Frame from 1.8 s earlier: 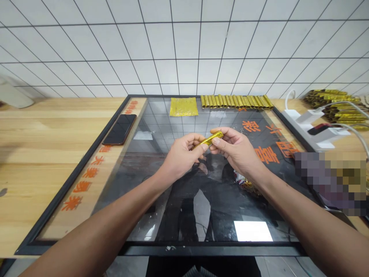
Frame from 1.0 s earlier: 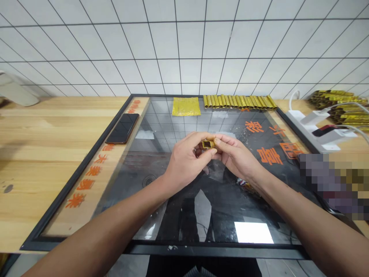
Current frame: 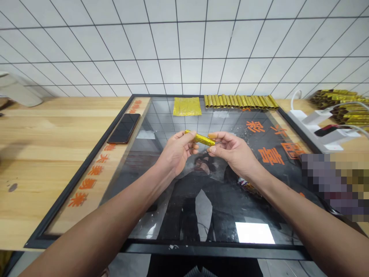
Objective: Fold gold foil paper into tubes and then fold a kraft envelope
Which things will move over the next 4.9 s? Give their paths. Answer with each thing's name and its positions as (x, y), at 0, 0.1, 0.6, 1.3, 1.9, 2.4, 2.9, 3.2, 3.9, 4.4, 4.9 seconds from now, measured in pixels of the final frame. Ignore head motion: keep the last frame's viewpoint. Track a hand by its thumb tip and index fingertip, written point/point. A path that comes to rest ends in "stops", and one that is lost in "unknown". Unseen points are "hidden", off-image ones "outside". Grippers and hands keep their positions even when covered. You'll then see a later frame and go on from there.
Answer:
gold foil tube: (201, 138) (201, 139) (204, 140) (205, 142) (208, 142) (209, 142) (208, 138) (207, 143) (213, 148) (206, 146) (198, 139)
left hand: (200, 130)/(194, 136) (201, 131)/(195, 137) (206, 140)/(202, 137) (208, 144)/(206, 143) (203, 138)/(202, 138) (202, 138)/(204, 141) (213, 147)/(212, 134) (210, 149)/(216, 142) (215, 141)/(209, 133) (213, 144)/(206, 139) (201, 136)/(195, 132)
right hand: (209, 149)/(210, 137) (209, 148)/(210, 137) (212, 141)/(213, 138) (211, 143)/(212, 142) (209, 148)/(212, 138) (210, 147)/(211, 137) (218, 136)/(215, 134) (217, 137)/(213, 138) (218, 135)/(214, 133) (211, 144)/(212, 131) (206, 146)/(210, 141)

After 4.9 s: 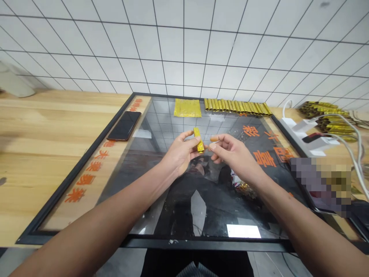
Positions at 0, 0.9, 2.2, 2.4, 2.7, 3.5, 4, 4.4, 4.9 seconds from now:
gold foil tube: (199, 139) (197, 139) (214, 138) (214, 142) (217, 142) (210, 145) (209, 148) (211, 151) (213, 110)
left hand: (202, 137)/(196, 133) (204, 136)/(195, 135) (207, 143)/(215, 135) (208, 145)/(216, 141) (214, 147)/(216, 142) (206, 150)/(213, 148) (201, 152)/(209, 151) (201, 153)/(207, 155) (196, 143)/(198, 124)
right hand: (208, 146)/(211, 142) (201, 150)/(206, 143) (215, 143)/(215, 140) (214, 145)/(215, 143) (214, 146)/(214, 142) (215, 149)/(212, 145) (215, 152)/(213, 148) (214, 155)/(211, 150) (220, 117)/(222, 114)

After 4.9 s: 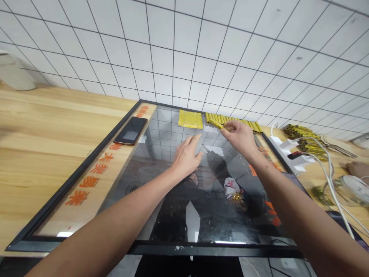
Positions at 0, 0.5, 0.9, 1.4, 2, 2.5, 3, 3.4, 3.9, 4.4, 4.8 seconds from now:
gold foil tube: (216, 124) (211, 116) (214, 118) hidden hidden hidden hidden hidden hidden hidden hidden
gold foil sheet with kraft paper back: (190, 119) (190, 119) (190, 119) (190, 119) (190, 119) (190, 133) (192, 138) (191, 140) (197, 150) stops
left hand: (200, 152)/(202, 135) (200, 154)/(202, 140) (201, 155)/(203, 143) (198, 155)/(201, 142) (193, 134)/(190, 131) (196, 145)/(191, 147) (201, 151)/(200, 153) (200, 150)/(199, 146) (207, 157)/(207, 154) (207, 159)/(206, 148) (207, 159)/(206, 147)
right hand: (222, 131)/(223, 128) (213, 116)/(215, 115) (215, 116)/(217, 117) (216, 151)/(214, 153) (214, 152)/(210, 152) (214, 152)/(211, 152) (215, 151)/(212, 150) (215, 151)/(212, 151) (211, 154)/(204, 145) stops

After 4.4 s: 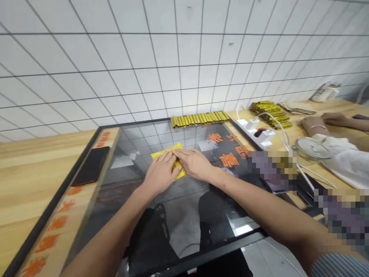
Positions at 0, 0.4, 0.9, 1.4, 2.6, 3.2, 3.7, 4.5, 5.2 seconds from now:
gold foil sheet with kraft paper back: (169, 162) (170, 163) (170, 163) (184, 169) (183, 169) (175, 162) (173, 148) (178, 148) (176, 162)
left hand: (179, 166)/(178, 155) (179, 166)/(178, 154) (180, 168)/(177, 155) (190, 177)/(189, 162) (173, 158)/(166, 141) (167, 150)/(167, 151) (173, 155)/(172, 153) (170, 152)/(171, 155) (166, 154)/(166, 151)
right hand: (182, 162)/(172, 153) (183, 162)/(173, 154) (183, 163)/(174, 155) (192, 153)/(187, 147) (188, 148)/(193, 151) (181, 155)/(191, 156) (181, 151)/(190, 153) (183, 151)/(191, 156) (189, 147)/(184, 144)

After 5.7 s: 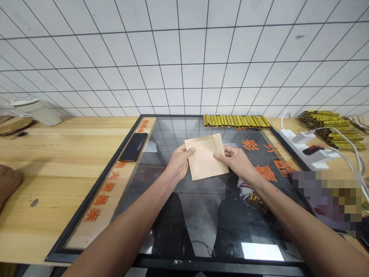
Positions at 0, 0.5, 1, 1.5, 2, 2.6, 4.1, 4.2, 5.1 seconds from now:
gold foil sheet with kraft paper back: (206, 156) (212, 168) (216, 168) (217, 170) (210, 163) stops
left hand: (200, 148)/(197, 146) (203, 151)/(201, 150) (203, 163)/(197, 166) (214, 172)/(217, 166) (208, 167)/(207, 154) (209, 166)/(205, 153) (210, 162)/(207, 153) (210, 162)/(207, 153) (206, 166)/(202, 154)
right hand: (213, 155)/(216, 154) (217, 158)/(223, 161) (220, 153)/(222, 156) (222, 154)/(215, 149) (210, 163)/(204, 152) (212, 163)/(209, 151) (213, 160)/(213, 148) (213, 160)/(213, 148) (214, 162)/(215, 150)

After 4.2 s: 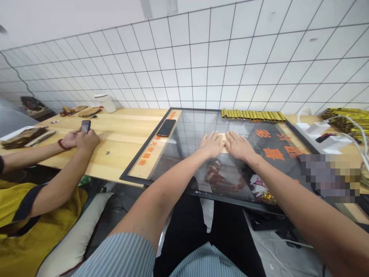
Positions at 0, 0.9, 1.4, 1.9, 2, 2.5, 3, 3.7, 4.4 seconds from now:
gold foil sheet with kraft paper back: (224, 142) (224, 142) (224, 142) (224, 142) (224, 142) (221, 143) (220, 143) (221, 142) (224, 151)
left hand: (223, 141)/(221, 136) (220, 144)/(217, 137) (220, 144)/(217, 137) (217, 145)/(215, 140) (216, 145)/(214, 140) (216, 149)/(213, 138) (213, 145)/(213, 139) (214, 150)/(219, 147) (216, 150)/(217, 153)
right hand: (226, 141)/(227, 134) (227, 142)/(229, 135) (236, 150)/(236, 142) (225, 145)/(222, 140) (223, 145)/(220, 141) (224, 149)/(221, 139) (226, 147)/(224, 140) (225, 149)/(222, 144) (225, 149)/(225, 149)

